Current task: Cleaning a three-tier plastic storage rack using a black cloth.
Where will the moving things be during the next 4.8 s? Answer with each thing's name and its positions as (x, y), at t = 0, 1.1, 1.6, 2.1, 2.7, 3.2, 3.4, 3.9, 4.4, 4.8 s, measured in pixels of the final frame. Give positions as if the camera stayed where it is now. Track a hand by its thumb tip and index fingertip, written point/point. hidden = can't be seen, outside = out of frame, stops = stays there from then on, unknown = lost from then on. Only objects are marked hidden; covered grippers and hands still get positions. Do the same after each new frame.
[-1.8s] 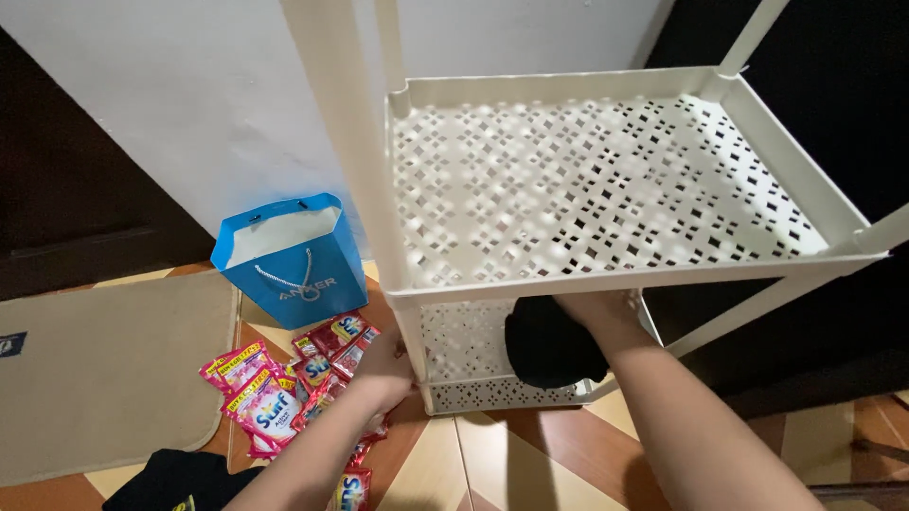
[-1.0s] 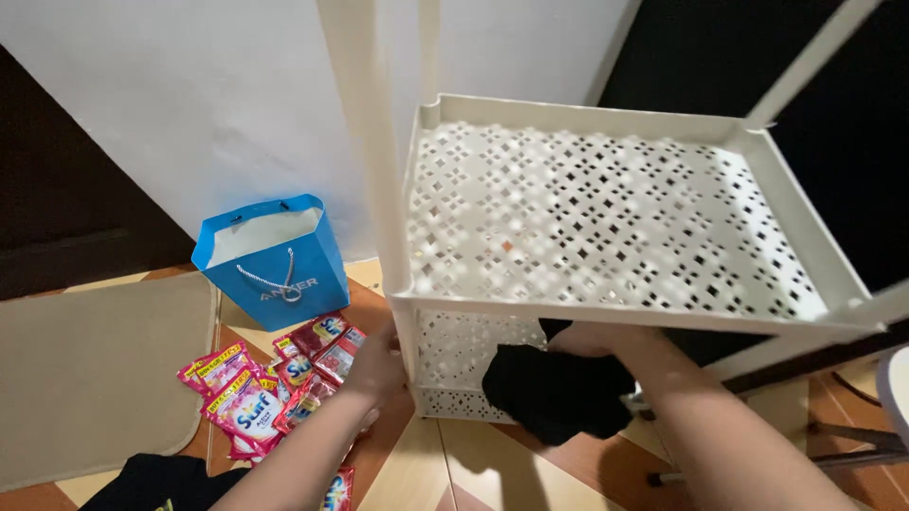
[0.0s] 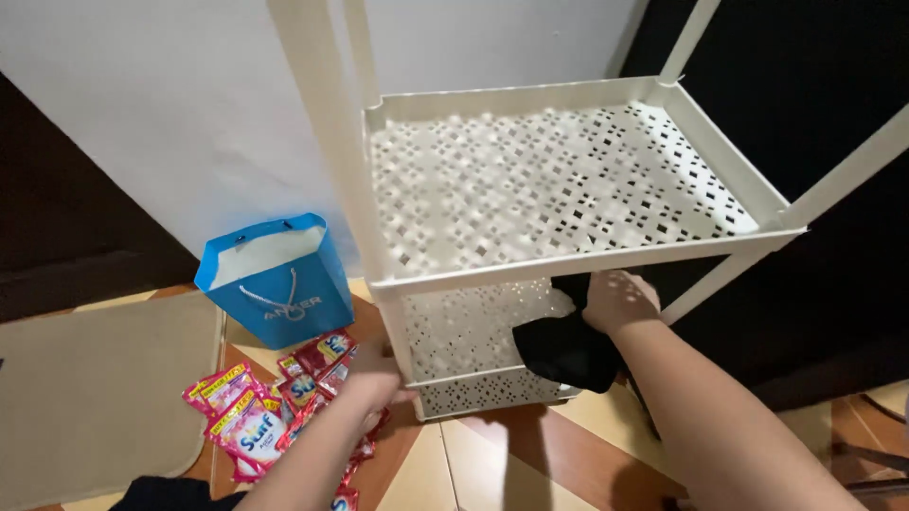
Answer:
plain black cleaning cloth: (568, 346) (528, 332) (487, 355) (522, 335) (479, 385) (444, 357) (455, 367) (495, 359) (473, 343) (526, 342)
left hand: (412, 356)/(413, 341) (407, 351)/(404, 319) (403, 345)/(401, 314) (400, 331)/(415, 320) (425, 363)/(413, 338) (420, 365)/(421, 376) (416, 362)/(411, 378) (410, 369)/(397, 332) (413, 375)/(396, 356) (408, 350)/(369, 307)
right hand: (592, 302)/(598, 275) (504, 286)/(524, 252) (458, 334)/(442, 299) (521, 365)/(512, 303) (477, 381)/(466, 325) (464, 367)/(453, 343) (477, 380)/(464, 339) (458, 306)/(458, 254) (431, 293)/(423, 272) (486, 286)/(488, 252)

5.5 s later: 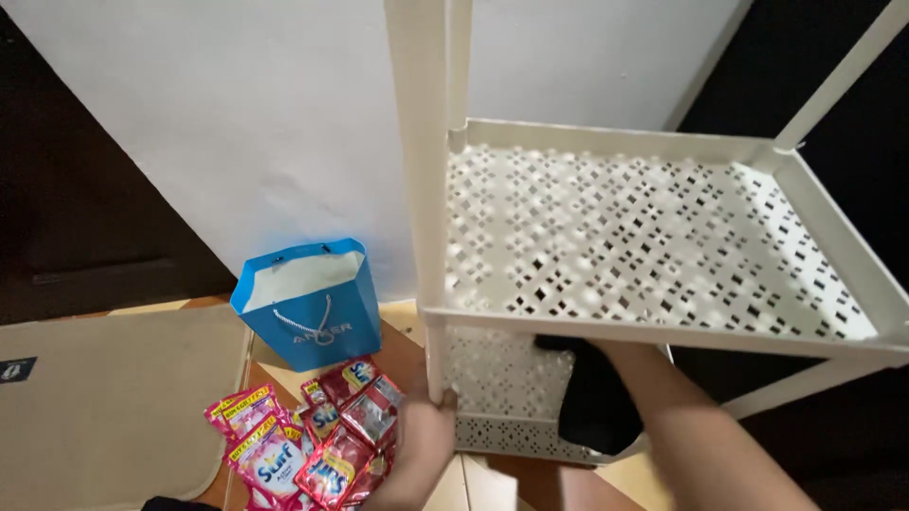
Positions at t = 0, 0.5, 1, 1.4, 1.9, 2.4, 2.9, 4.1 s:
white plastic tiered storage rack: (604, 284) (588, 278) (536, 258) (553, 276) (565, 253) (573, 293) (566, 275) (575, 320)
plain black cleaning cloth: (594, 397) (472, 372) outside outside (538, 475) (509, 470) (515, 471) (565, 499)
left hand: (448, 393)/(437, 370) (441, 381)/(433, 372) (490, 370)/(467, 375) (587, 453)/(597, 449) (477, 430)/(474, 422) (500, 467)/(504, 440) (488, 458)/(483, 455) (609, 443)/(591, 407)
right hand: (523, 302)/(525, 278) (487, 375)/(476, 329) outside/(629, 508) outside/(723, 475) (557, 457)/(563, 412) (530, 478)/(529, 457) (545, 476)/(533, 426) (566, 498)/(571, 454)

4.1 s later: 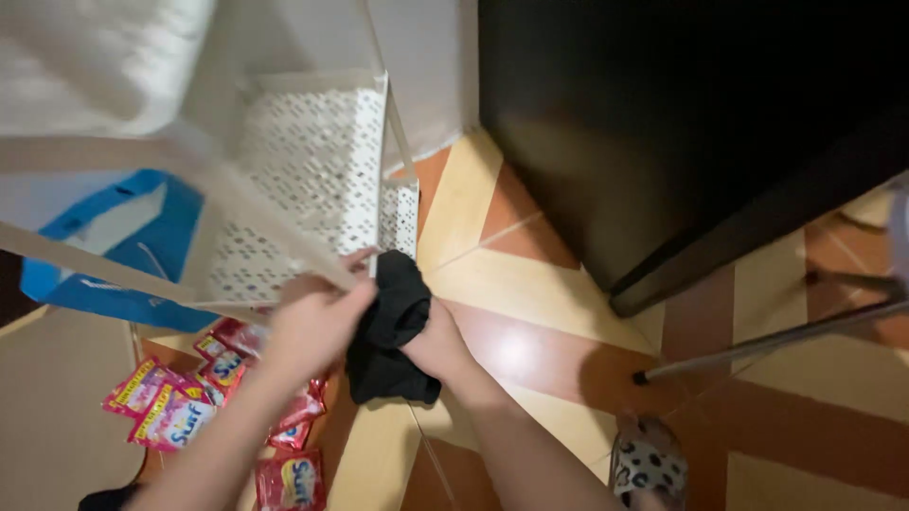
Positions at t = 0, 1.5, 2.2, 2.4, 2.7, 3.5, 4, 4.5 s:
white plastic tiered storage rack: (298, 185) (354, 236) (331, 232) (326, 230) (316, 221) (313, 202) (320, 199) (350, 193)
plain black cleaning cloth: (386, 329) (299, 330) (281, 325) (285, 323) (324, 334) (442, 262) (443, 280) (440, 309)
left hand: (364, 280)/(361, 254) (277, 306)/(278, 296) (264, 304)/(264, 273) (251, 305)/(250, 271) (249, 311)/(246, 275) (187, 294)/(167, 266) (185, 271)/(184, 255) (442, 323)/(401, 273)
right hand: (382, 329)/(390, 294) (282, 319)/(299, 297) (268, 303)/(279, 292) (273, 308)/(281, 294) (315, 317)/(321, 301) (445, 238)/(455, 218) (445, 251)/(451, 229) (425, 296)/(437, 284)

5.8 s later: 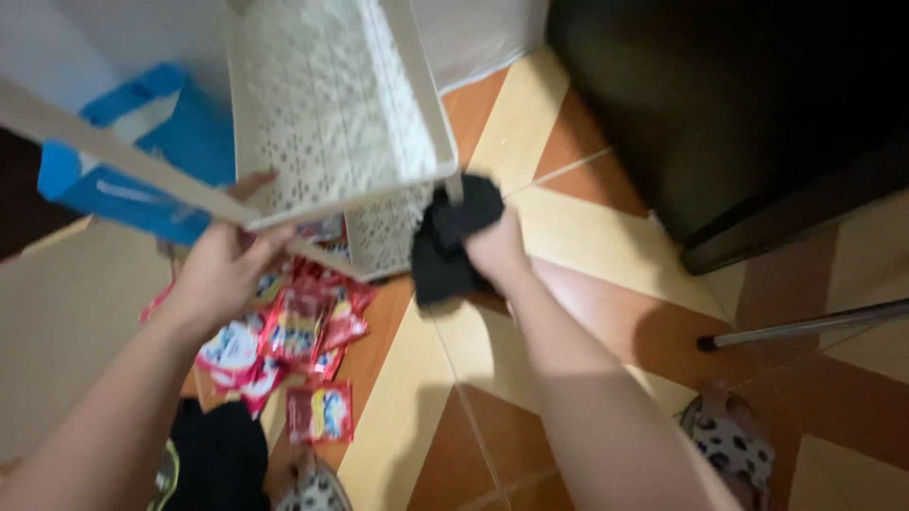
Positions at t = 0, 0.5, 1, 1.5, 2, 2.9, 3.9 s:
white plastic tiered storage rack: (341, 121) (366, 103) (374, 123) (332, 127) (362, 157) (373, 98) (395, 107)
plain black cleaning cloth: (452, 238) (468, 229) (503, 315) (541, 186) (523, 250) (490, 229) (429, 237)
left hand: (292, 222)/(274, 172) (315, 231)/(299, 174) (447, 268)/(425, 275) (286, 282)/(281, 281) (271, 278)/(272, 274) (305, 247)/(316, 233) (306, 214)/(258, 157)
right hand: (456, 203)/(459, 184) (469, 201)/(471, 178) (432, 300)/(443, 279) (534, 154)/(552, 129) (518, 218)/(526, 204) (450, 167)/(466, 146) (404, 277)/(394, 244)

